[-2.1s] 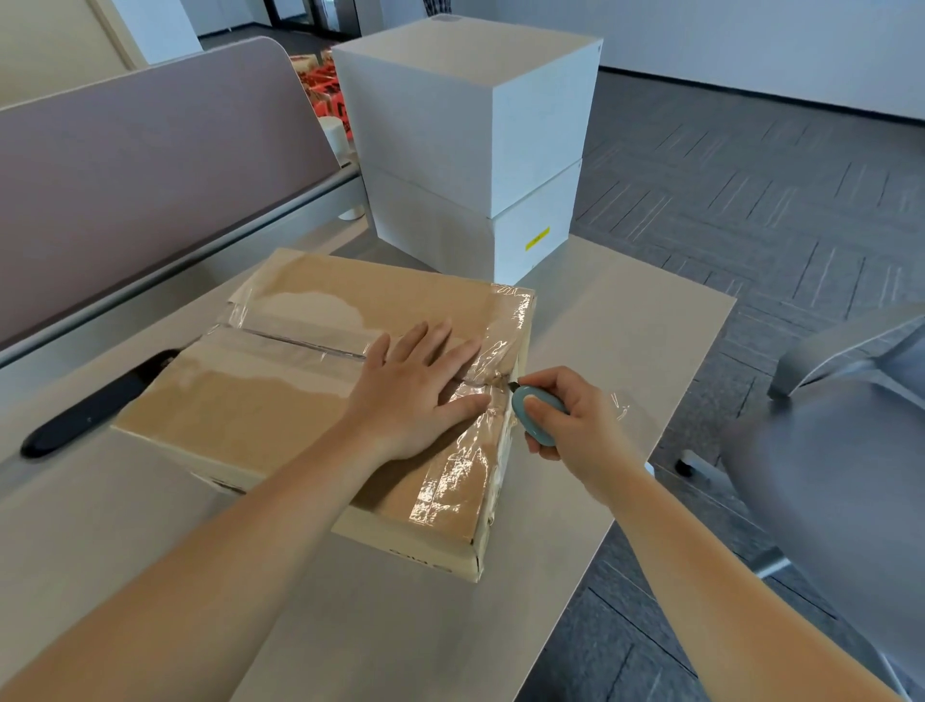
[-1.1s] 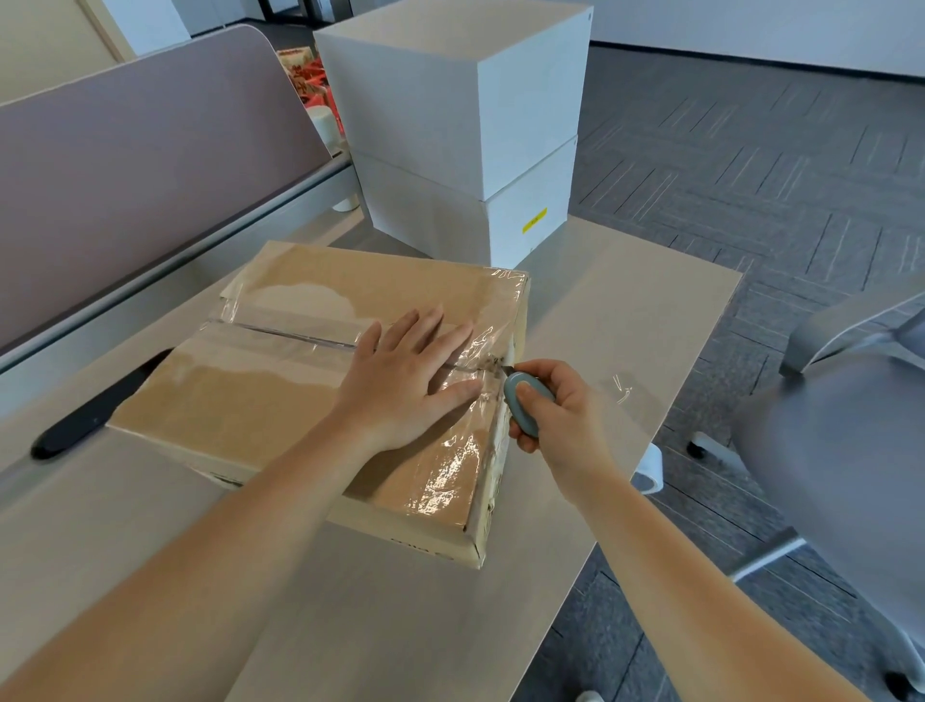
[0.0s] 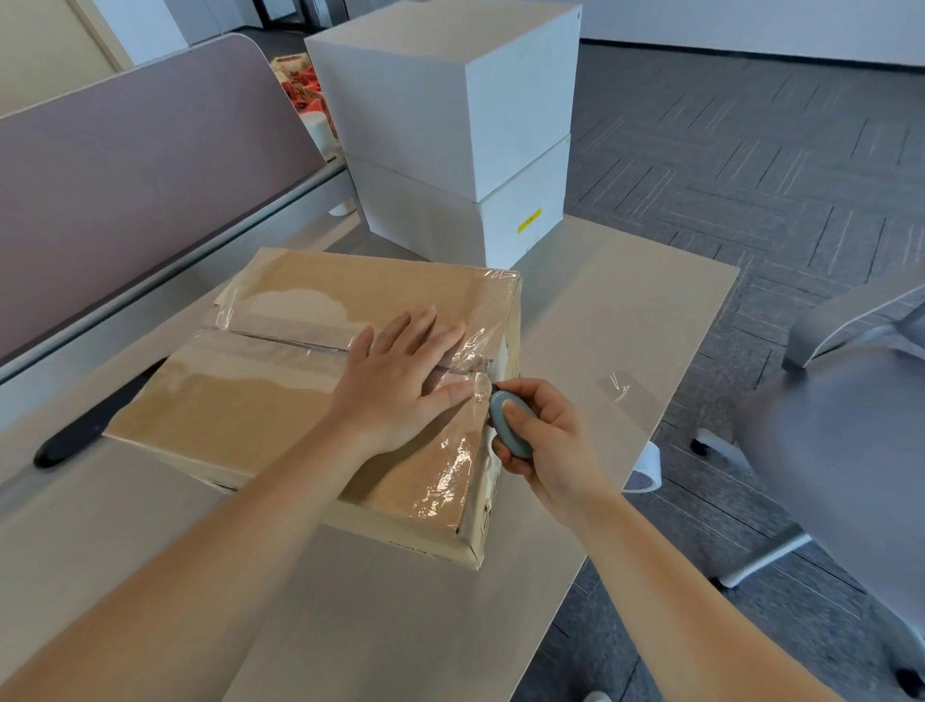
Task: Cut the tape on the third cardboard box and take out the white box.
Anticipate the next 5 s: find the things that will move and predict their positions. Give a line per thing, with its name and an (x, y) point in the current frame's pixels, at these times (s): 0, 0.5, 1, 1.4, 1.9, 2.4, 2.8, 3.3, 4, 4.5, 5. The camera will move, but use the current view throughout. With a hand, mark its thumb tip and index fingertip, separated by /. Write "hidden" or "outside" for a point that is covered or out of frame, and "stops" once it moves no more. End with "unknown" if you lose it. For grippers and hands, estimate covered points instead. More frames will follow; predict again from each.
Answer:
brown cardboard box: (324, 376) (321, 374) (313, 373) (340, 387) (340, 387) (340, 387) (340, 387) (348, 406) (347, 428) (344, 423) (345, 417)
small blue box cutter: (512, 423) (508, 437) (548, 418) (628, 309) (609, 398) (617, 402) stops
left hand: (470, 383)/(463, 316) (467, 383)/(462, 316) (453, 400)/(452, 315) (568, 320)/(520, 268) (594, 463)/(547, 414) (613, 409)/(558, 358) (503, 395)/(417, 335) (460, 459)/(332, 407) (349, 457)/(233, 445) (325, 492)/(214, 447) (333, 596)/(233, 488)
right hand: (498, 407)/(492, 395) (497, 418)/(489, 404) (535, 397)/(528, 383) (603, 300)/(610, 284) (589, 391)/(583, 383) (580, 341)/(559, 310) (504, 339)/(466, 281) (454, 388)/(416, 317) (421, 364)/(417, 352) (434, 308)/(441, 325) (453, 272)/(422, 258)

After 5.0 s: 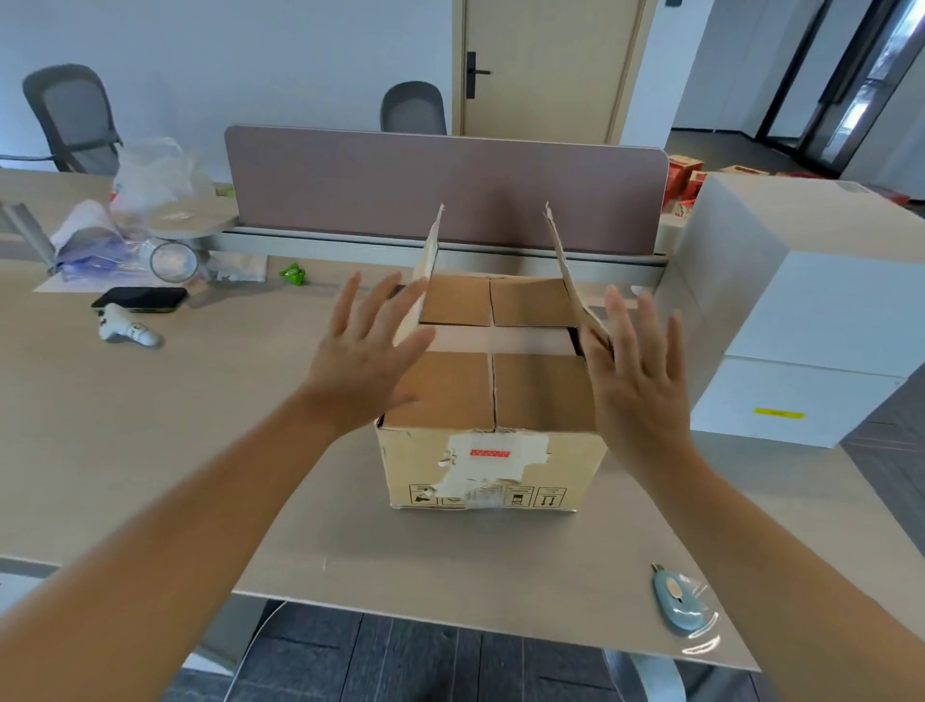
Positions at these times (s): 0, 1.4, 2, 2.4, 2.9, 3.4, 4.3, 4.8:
brown cardboard box: (493, 391) (450, 358) (412, 377) (428, 417) (431, 396) (417, 369) (449, 290) (404, 381)
white box labelled H016: (494, 340) (494, 340) (494, 340) (494, 340) (494, 340) (494, 340) (494, 340) (469, 363)
left hand: (395, 428)/(413, 340) (418, 341)/(402, 321) (376, 340)/(368, 326) (392, 468)/(376, 491) (426, 319)/(417, 305) (428, 306)/(419, 293) (454, 273)/(433, 242) (433, 303)/(404, 280)
right hand: (608, 354)/(598, 331) (474, 341)/(497, 334) (484, 338)/(501, 348) (477, 465)/(516, 507) (479, 325)/(495, 326) (482, 303)/(501, 281) (484, 273)/(501, 257) (484, 308)/(524, 302)

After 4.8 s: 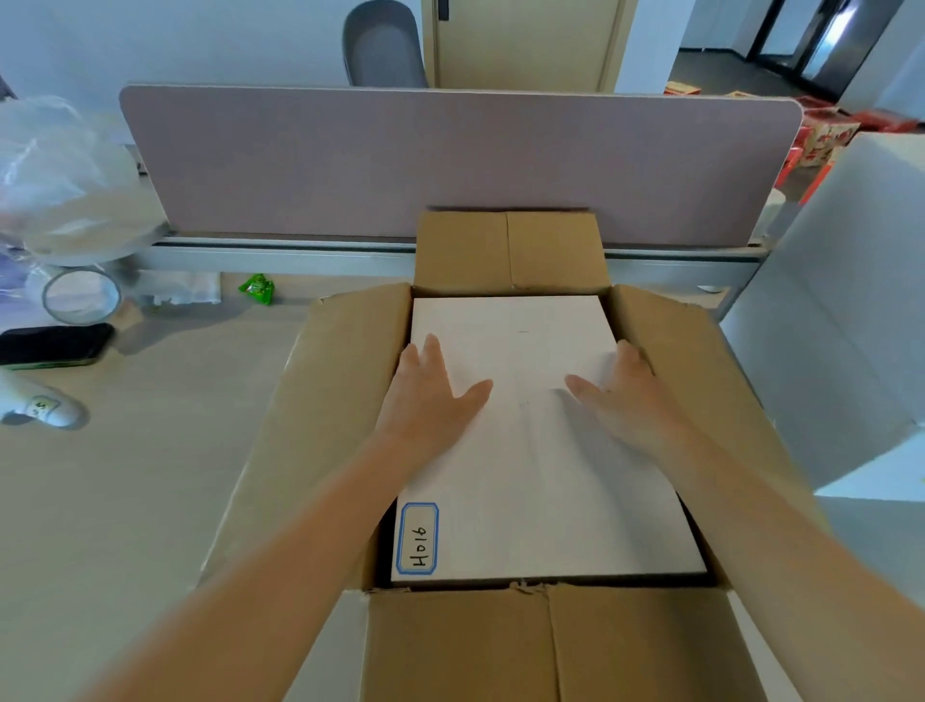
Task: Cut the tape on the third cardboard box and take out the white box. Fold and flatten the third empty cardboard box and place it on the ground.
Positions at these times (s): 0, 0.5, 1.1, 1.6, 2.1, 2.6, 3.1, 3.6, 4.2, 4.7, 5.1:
white box labelled H016: (528, 431) (524, 450) (528, 422) (524, 416) (511, 343) (738, 329) outside outside outside outside outside
left hand: (487, 375)/(433, 331) (486, 386)/(394, 375) (430, 398)/(440, 344) (424, 384)/(432, 330) (392, 359)/(363, 257) (615, 336)/(634, 244) unknown
right hand: (561, 372)/(608, 348) (554, 413)/(610, 428) (628, 407)/(608, 352) (608, 430)/(596, 381) (619, 389)/(625, 300) outside unknown

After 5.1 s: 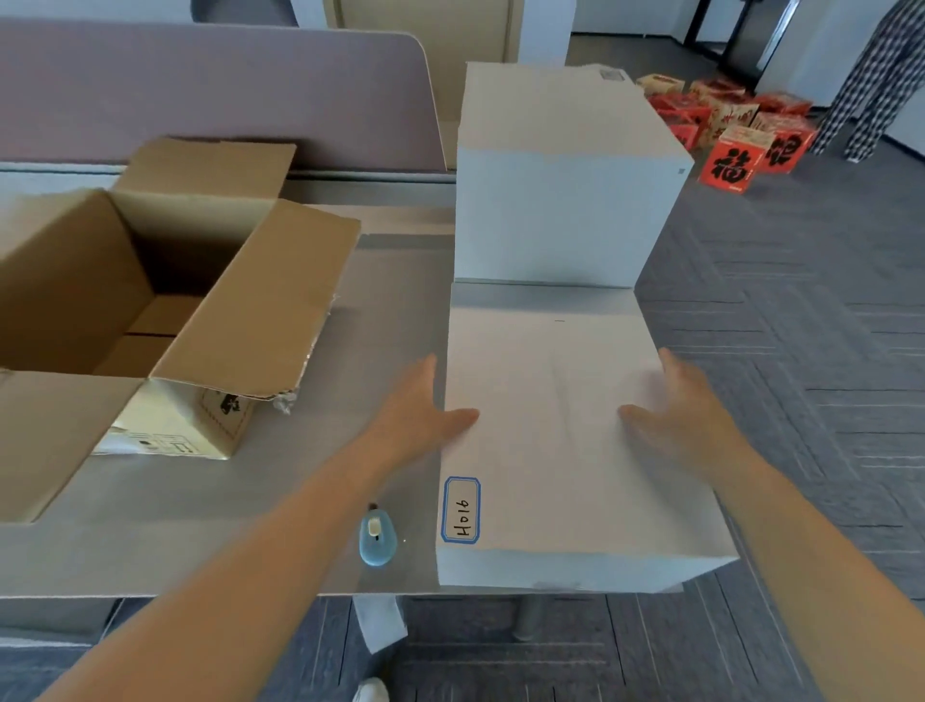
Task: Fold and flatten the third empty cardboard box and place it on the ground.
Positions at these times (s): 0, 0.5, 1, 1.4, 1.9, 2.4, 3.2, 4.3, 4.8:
brown cardboard box: (159, 311) (159, 311) (159, 311) (159, 311) (157, 312) (195, 315) (143, 285) (192, 263) (144, 241)
left hand: (473, 405)/(433, 348) (80, 423)/(49, 336) outside outside outside outside outside outside outside
right hand: (622, 405)/(648, 360) (272, 370)/(288, 301) outside/(33, 405) outside/(2, 399) (29, 317)/(138, 257) (120, 342)/(268, 373) (27, 257)/(111, 217) (154, 323)/(204, 299) (118, 295)/(169, 241)

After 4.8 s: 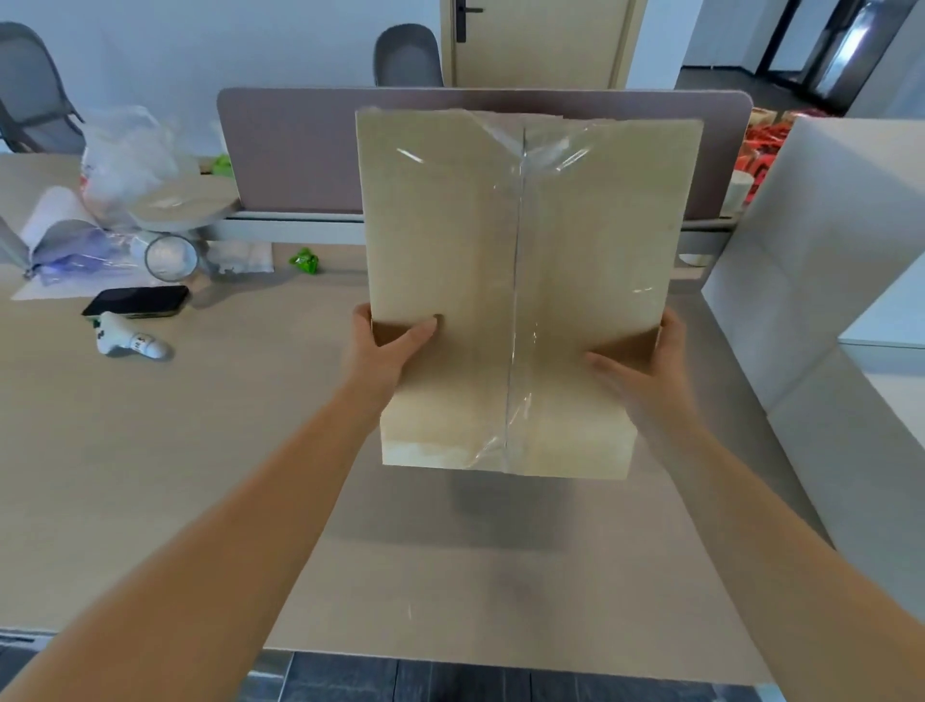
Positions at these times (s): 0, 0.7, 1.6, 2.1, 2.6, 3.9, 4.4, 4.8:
brown cardboard box: (517, 297) (455, 344) (415, 368) (415, 368) (415, 368) (476, 359) (473, 353) (482, 357)
small blue box cutter: hidden hidden (811, 614) (807, 615) (862, 577) (644, 453) (622, 434) (632, 432)
left hand: (432, 318)/(396, 306) (400, 307)/(341, 280) (666, 450)/(670, 389) (674, 612)/(677, 547) (707, 536)/(716, 469) (619, 380)/(610, 337) (575, 411)/(627, 375) (602, 414)/(637, 378)
right hand: (583, 360)/(629, 307) (496, 312)/(543, 281) (739, 455)/(745, 429) (786, 609)/(796, 577) (799, 565)/(829, 535) (665, 439)/(666, 432) (644, 422)/(645, 414) (654, 421)/(651, 418)

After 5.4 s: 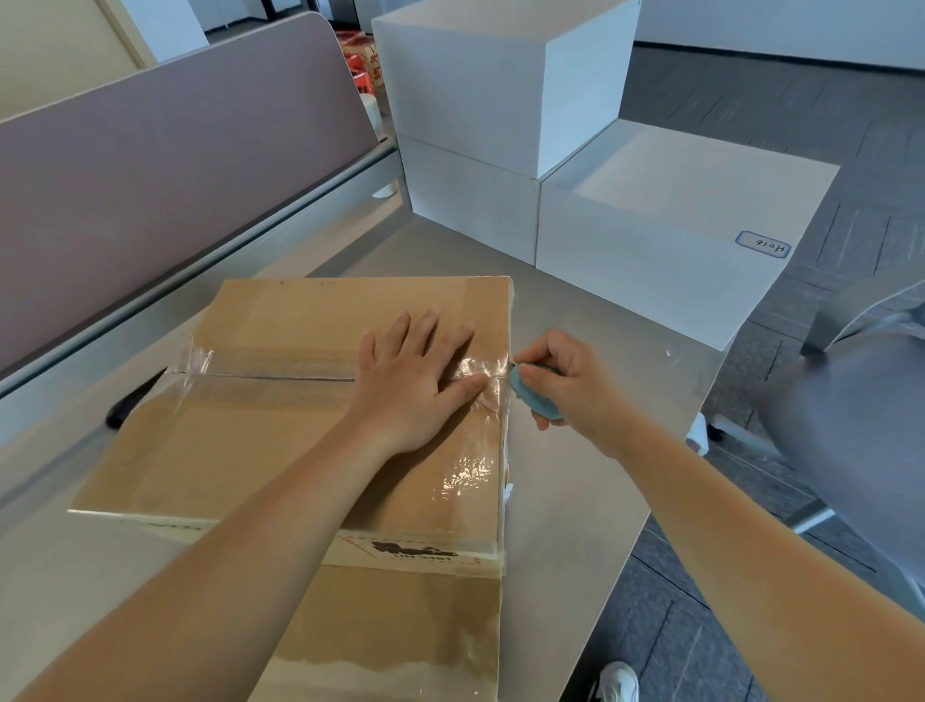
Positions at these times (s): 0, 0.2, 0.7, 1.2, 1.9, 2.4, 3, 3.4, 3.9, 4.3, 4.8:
brown cardboard box: (315, 427) (315, 426) (312, 424) (334, 430) (422, 442) (457, 429) (445, 434) (432, 440) (429, 439) (427, 436) (437, 432)
small blue box cutter: (533, 394) (534, 413) (532, 441) (618, 404) (411, 351) (160, 450) (161, 465) (157, 470) (194, 457) (328, 403) (332, 389)
left hand: (481, 369)/(472, 314) (482, 368)/(471, 314) (481, 369)/(470, 313) (501, 355)/(477, 307) (331, 401)/(270, 351) (250, 490)/(226, 390) (250, 489)/(233, 394) (239, 504)/(236, 399) (196, 514)/(234, 395) (237, 512)/(236, 395) (372, 433)/(315, 349)
right hand: (518, 364)/(519, 367) (513, 381)/(514, 386) (511, 405)/(514, 414) (597, 370)/(593, 370) (393, 333)/(397, 308) (223, 432)/(190, 431) (216, 446)/(197, 438) (213, 449)/(196, 446) (253, 439)/(233, 438) (375, 390)/(356, 394) (364, 381)/(339, 373)

